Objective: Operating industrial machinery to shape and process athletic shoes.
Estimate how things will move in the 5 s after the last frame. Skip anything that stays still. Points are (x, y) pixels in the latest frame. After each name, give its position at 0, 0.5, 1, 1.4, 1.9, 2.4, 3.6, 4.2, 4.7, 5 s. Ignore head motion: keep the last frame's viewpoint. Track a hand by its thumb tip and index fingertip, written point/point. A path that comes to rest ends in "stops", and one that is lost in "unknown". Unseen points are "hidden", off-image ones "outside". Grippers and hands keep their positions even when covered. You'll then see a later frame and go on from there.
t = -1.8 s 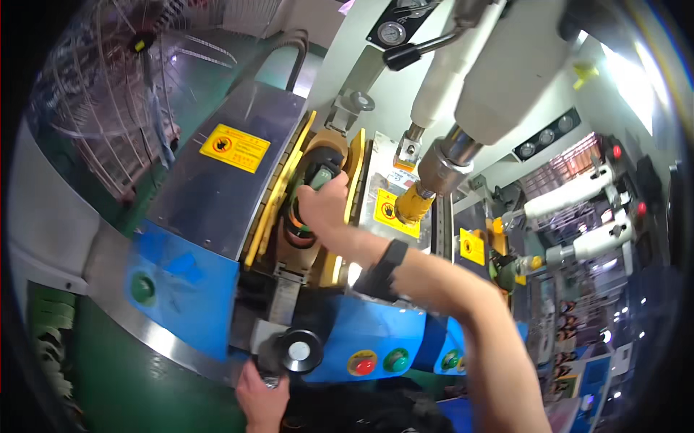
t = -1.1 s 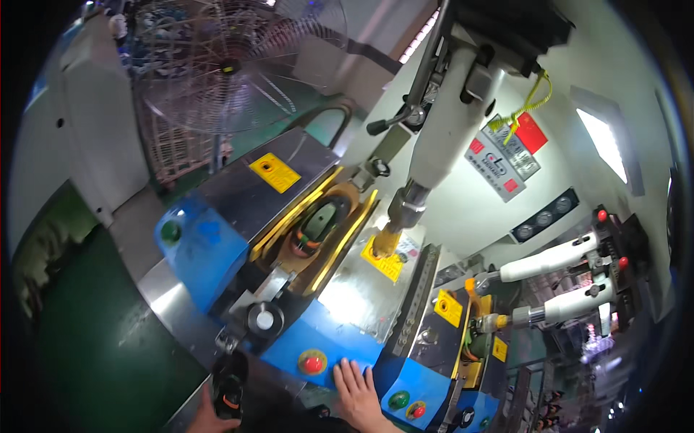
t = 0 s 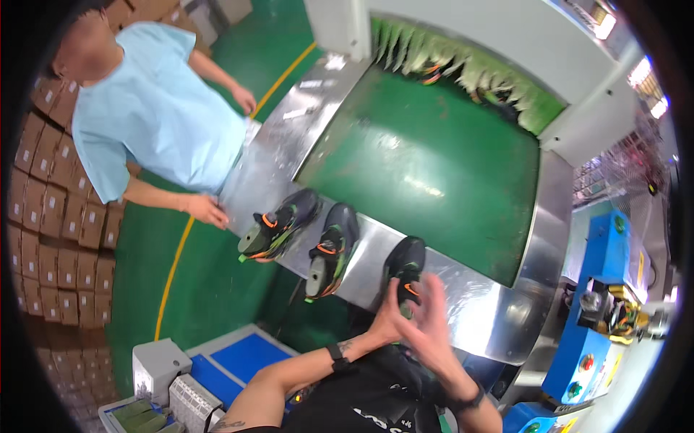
black sneaker with green and orange trim: (331, 251) (342, 245) (369, 261) (360, 253) (367, 251) (362, 255) (362, 255) (362, 255) (362, 252) (363, 247)
black sneaker with green and orange trim: (279, 226) (279, 226) (279, 226) (285, 228) (324, 223) (413, 380) (431, 388) (291, 240) (313, 232) (311, 235)
left hand: (413, 317)/(394, 279) (417, 323)/(412, 292) (253, 247)/(235, 219) (273, 260)/(269, 237) (288, 281)/(293, 237) (328, 321)/(360, 308) (331, 397)/(388, 362) (273, 288)/(275, 254) (311, 269)/(298, 238) (308, 268)/(298, 238)
right hand: (399, 320)/(428, 279) (346, 248)/(356, 237) (375, 278)/(392, 258) (347, 284)/(368, 256) (371, 265)/(398, 243) (519, 418)/(510, 361) (517, 397)/(495, 345) (422, 312)/(410, 300) (361, 278)/(387, 262) (345, 278)/(375, 251)

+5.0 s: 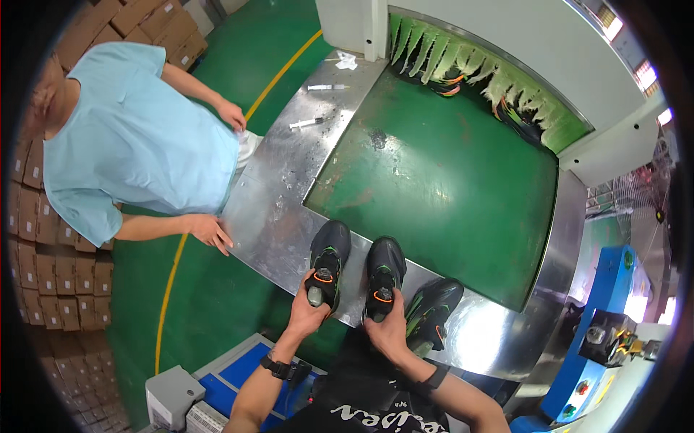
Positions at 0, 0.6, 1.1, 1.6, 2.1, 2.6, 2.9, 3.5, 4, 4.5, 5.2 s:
black sneaker with green and orange trim: (433, 314) (433, 314) (433, 314) (433, 314) (433, 314) (433, 314) (433, 314) (433, 314) (404, 317) (345, 268) (345, 268)
black sneaker with green and orange trim: (383, 281) (378, 292) (275, 399) outside outside outside outside outside hidden hidden hidden
black sneaker with green and orange trim: (326, 266) (282, 404) outside outside outside outside outside outside hidden hidden hidden
black sneaker with green and orange trim: (447, 83) (447, 83) (447, 83) (447, 83) (447, 83) (447, 83) (447, 83) (447, 83) (447, 83) (447, 83) (443, 145)
left hand: (326, 305)/(313, 271) outside outside outside outside outside outside outside (393, 350)/(399, 320) (358, 252)/(338, 218) (381, 166)/(385, 148)
right hand: (366, 317)/(396, 287) (380, 303)/(385, 274) (302, 402)/(277, 381) outside outside outside outside (345, 432)/(334, 429) (495, 365)/(494, 357) (469, 189)/(477, 178) (454, 153)/(457, 153)

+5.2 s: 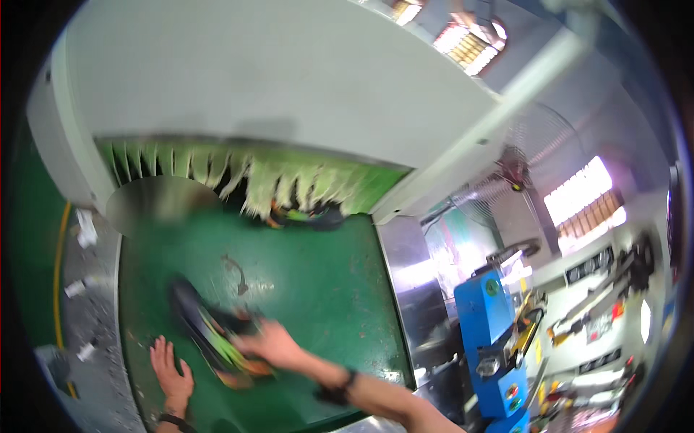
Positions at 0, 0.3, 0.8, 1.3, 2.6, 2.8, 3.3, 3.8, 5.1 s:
black sneaker with green and orange trim: (220, 336) outside outside outside (535, 420) (547, 419) (550, 423) hidden hidden
black sneaker with green and orange trim: hidden hidden (560, 432) (543, 422) outside outside outside outside hidden
left hand: (180, 362)/(169, 342) (287, 413)/(264, 373) outside (535, 422)/(539, 412) outside outside outside outside unknown
right hand: (239, 341)/(243, 320) outside outside outside (531, 421)/(534, 420) (539, 422)/(546, 421) outside/(510, 432) outside unknown

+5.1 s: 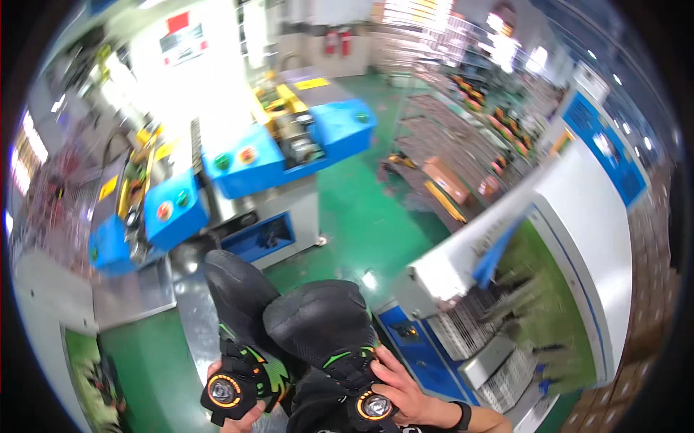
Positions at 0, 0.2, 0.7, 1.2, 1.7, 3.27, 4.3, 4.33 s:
black sneaker with green and orange trim: (244, 336) (324, 326) (337, 306) (351, 328) (383, 334) (447, 388) (510, 315) (510, 315)
black sneaker with green and orange trim: (336, 346) (423, 355) (430, 361) (503, 374) (526, 375) (542, 361) stops
left hand: (258, 405)/(219, 361) (318, 404)/(277, 340) (304, 380)/(282, 311) (300, 362)/(311, 318) (330, 352)/(343, 317) (377, 387)/(399, 362) (381, 385)/(394, 368) (367, 392)/(379, 377)
right hand: (363, 407)/(359, 385) (426, 414)/(437, 402) (417, 424)/(436, 408) (498, 406)/(519, 384) (531, 374)/(542, 371) (514, 374)/(507, 350) outside/(497, 425) outside

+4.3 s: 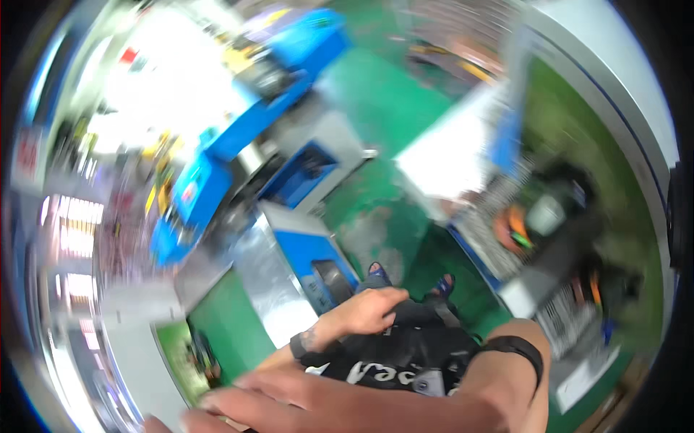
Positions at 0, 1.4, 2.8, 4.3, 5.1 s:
black sneaker with green and orange trim: hidden (223, 355) (191, 175) hidden hidden
left hand: (393, 314)/(407, 295) (279, 387)/(272, 394) (173, 179)/(168, 180) (249, 267)/(233, 274) (270, 324)/(269, 326)
right hand: outside (227, 354)/(222, 354) (199, 172)/(206, 161) (162, 182)/(170, 170) (257, 218)/(248, 222)

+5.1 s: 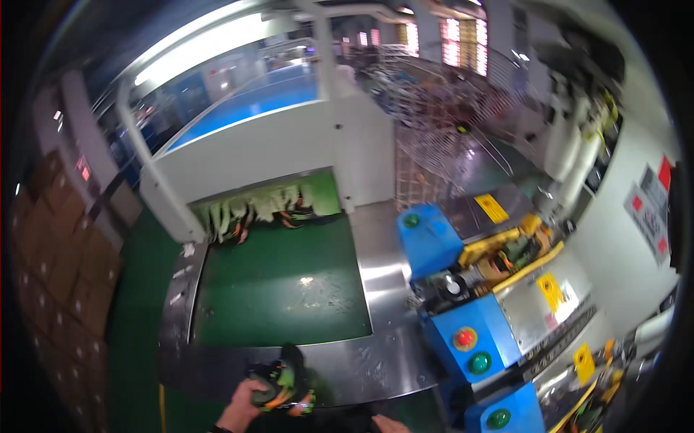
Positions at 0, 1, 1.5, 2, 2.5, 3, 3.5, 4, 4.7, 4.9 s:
black sneaker with green and orange trim: hidden hidden hidden hidden hidden (597, 425) outside (396, 415) (385, 406) (333, 416)
black sneaker with green and orange trim: hidden (233, 235) (250, 303) (285, 314) outside hidden (585, 430) (581, 411) (588, 414) (588, 414)
left hand: (262, 385)/(266, 376) (237, 311)/(230, 300) (230, 309)/(225, 299) (281, 315)/(299, 297) outside/(536, 419) (594, 416)/(605, 400) outside outside (349, 405)/(359, 389) (302, 420)/(295, 410)
right hand: outside/(376, 417) (235, 237)/(236, 218) (250, 296)/(271, 297) (282, 371)/(310, 349) unknown

